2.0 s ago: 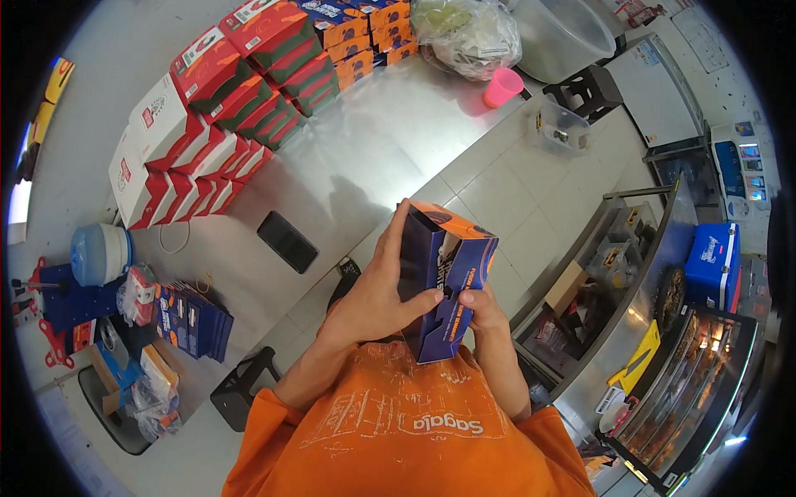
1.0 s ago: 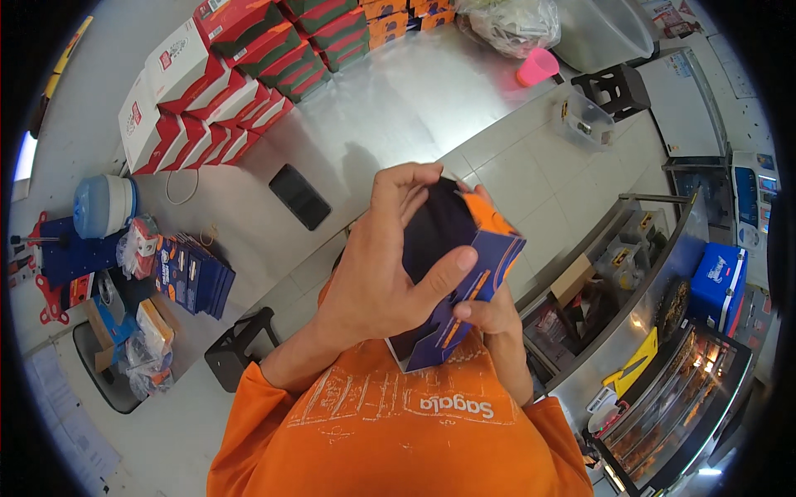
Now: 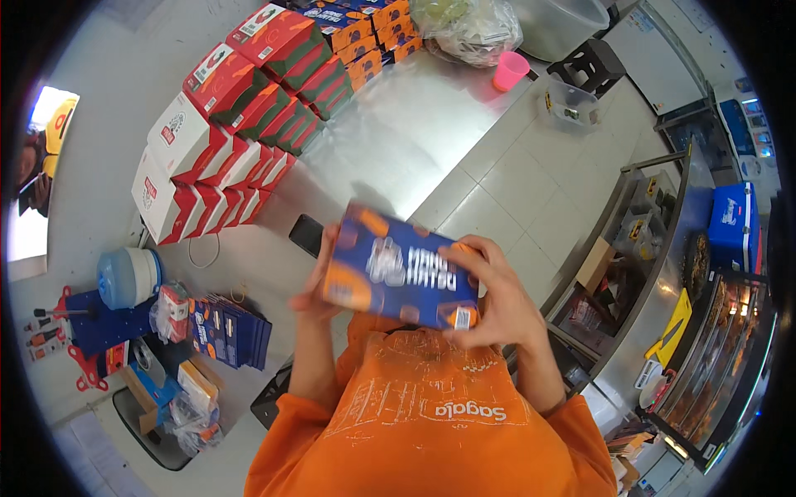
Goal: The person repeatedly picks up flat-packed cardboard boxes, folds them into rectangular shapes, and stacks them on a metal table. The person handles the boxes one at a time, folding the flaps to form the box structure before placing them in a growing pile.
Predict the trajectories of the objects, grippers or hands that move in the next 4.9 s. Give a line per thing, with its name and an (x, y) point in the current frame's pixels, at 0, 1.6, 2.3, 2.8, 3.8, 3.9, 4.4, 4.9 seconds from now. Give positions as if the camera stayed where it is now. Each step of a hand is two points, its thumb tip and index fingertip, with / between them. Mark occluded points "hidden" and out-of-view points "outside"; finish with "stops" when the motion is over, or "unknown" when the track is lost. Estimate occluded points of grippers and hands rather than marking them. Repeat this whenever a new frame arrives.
blue and orange cardboard box: (400, 268) (319, 7) stops
blue and orange cardboard box: (211, 329) (211, 329) (211, 329) (220, 328) (397, 184) (419, 175) (420, 133) (460, 127)
left hand: (318, 284)/(341, 219) (332, 212)/(335, 210) (338, 223)/(300, 248) (235, 305)/(221, 326) (343, 149)/(370, 151) (391, 141)/(404, 147) (404, 149)/(383, 101) (420, 139)/(381, 121)
right hand: (450, 328)/(445, 254) (359, 5)/(364, 6) (401, 22)/(404, 18) (427, 158)/(428, 158) (397, 183)/(383, 149) (419, 172)/(408, 126) (455, 113)/(439, 97) (416, 107)/(405, 93)

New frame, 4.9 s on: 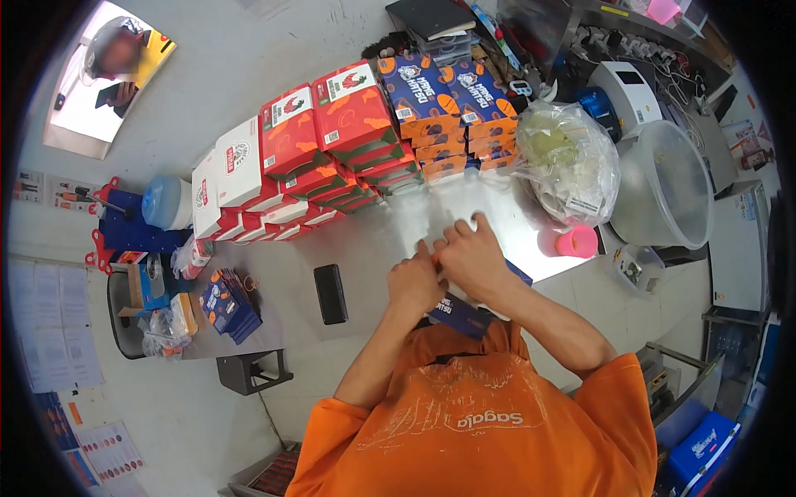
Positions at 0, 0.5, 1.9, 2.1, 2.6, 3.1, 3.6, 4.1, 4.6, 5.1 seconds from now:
blue and orange cardboard box: (470, 298) (456, 272) (453, 286) (463, 283) (460, 300) (474, 276) (474, 294) (468, 286) (446, 311) (439, 302)
left hand: (439, 280)/(418, 241) (411, 265)/(411, 265) (439, 293)/(417, 272) (422, 279)/(418, 273) (426, 307)/(425, 293) (431, 280)/(432, 264) (468, 284)/(436, 230) (474, 290)/(447, 231) (446, 277)/(434, 274) (445, 289)/(433, 252)
right hand: (447, 256)/(445, 237) (473, 259)/(488, 260) (500, 296)/(490, 278) (496, 284)/(503, 273) (503, 308)/(497, 291) (503, 302)/(506, 285) (480, 318)/(487, 260) (479, 308)/(472, 264) (492, 298)/(474, 272) (483, 302)/(473, 272)

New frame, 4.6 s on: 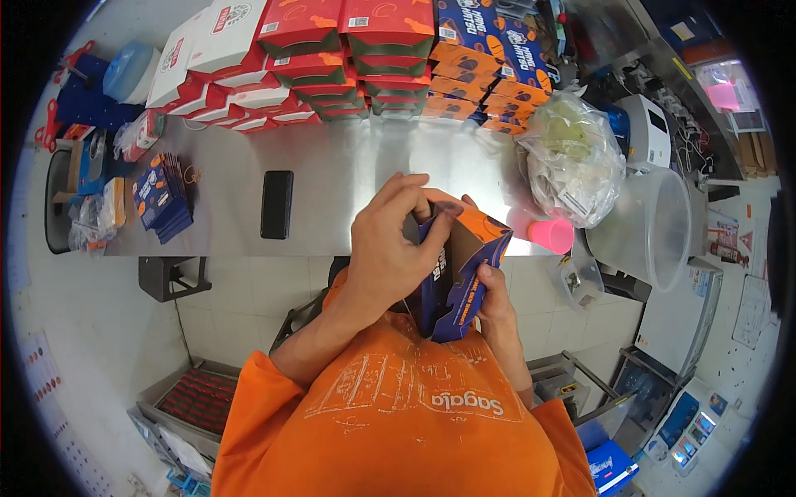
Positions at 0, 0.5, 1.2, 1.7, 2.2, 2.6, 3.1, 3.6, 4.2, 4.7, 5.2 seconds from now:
blue and orange cardboard box: (455, 263) (455, 253) (506, 212) (443, 238) (432, 283) (433, 275) (553, 49) (533, 48) stops
stack of flat blue boxes: (162, 196) (162, 196) (162, 196) (162, 196) (162, 196) (162, 196) (162, 196) (162, 196) (162, 196) (168, 197) (146, 203)
left hand: (439, 221)/(427, 212) (447, 234)/(443, 185) (463, 298)/(444, 186) (397, 241)/(422, 197) (393, 288)/(409, 253) (398, 271)/(409, 248) (292, 118)/(298, 105) (238, 226)/(240, 220) (150, 241)/(151, 250) (162, 196)/(169, 202) (165, 229)/(148, 208)
right hand: (481, 260)/(458, 225) (465, 262)/(453, 224) (526, 256)/(516, 198) (433, 290)/(446, 190) (461, 295)/(465, 264) (465, 281)/(478, 233) (579, 79)/(575, 84) (570, 74)/(567, 80) (295, 220)/(296, 218) (180, 185)/(206, 187) (168, 210)/(172, 178)

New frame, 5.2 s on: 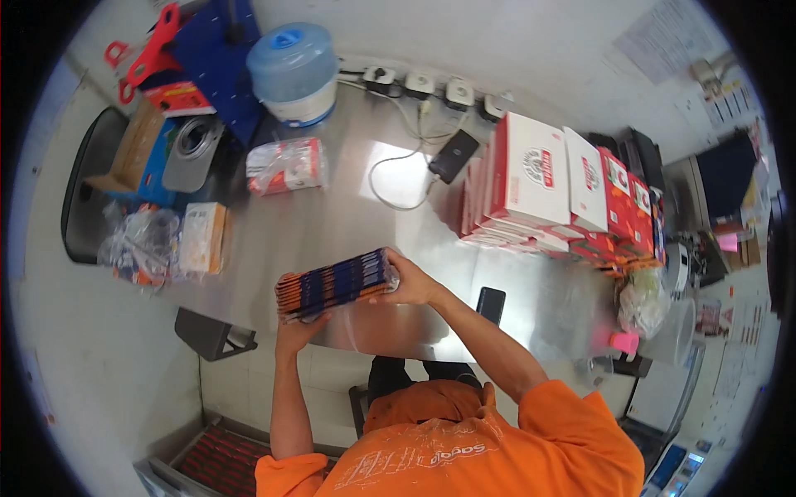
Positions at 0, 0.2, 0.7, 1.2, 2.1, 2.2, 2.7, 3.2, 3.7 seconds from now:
stack of flat blue boxes: (336, 285) (355, 284) (536, 368) (586, 325) (611, 305) stops
left hand: (327, 315)/(300, 280) (342, 310)/(313, 277) (499, 379)/(495, 348) (554, 328)/(558, 307) (567, 375)/(569, 374) (562, 419)/(563, 419) (569, 440)/(569, 440) (580, 447)/(579, 444) (618, 424)/(617, 424)
right hand: (372, 303)/(368, 259) (379, 302)/(379, 259) (529, 387)/(542, 352) (569, 344)/(577, 331) (572, 363)/(566, 355) (564, 388)/(558, 382) (582, 422)/(581, 412) (621, 427)/(625, 411) (655, 387)/(653, 379)

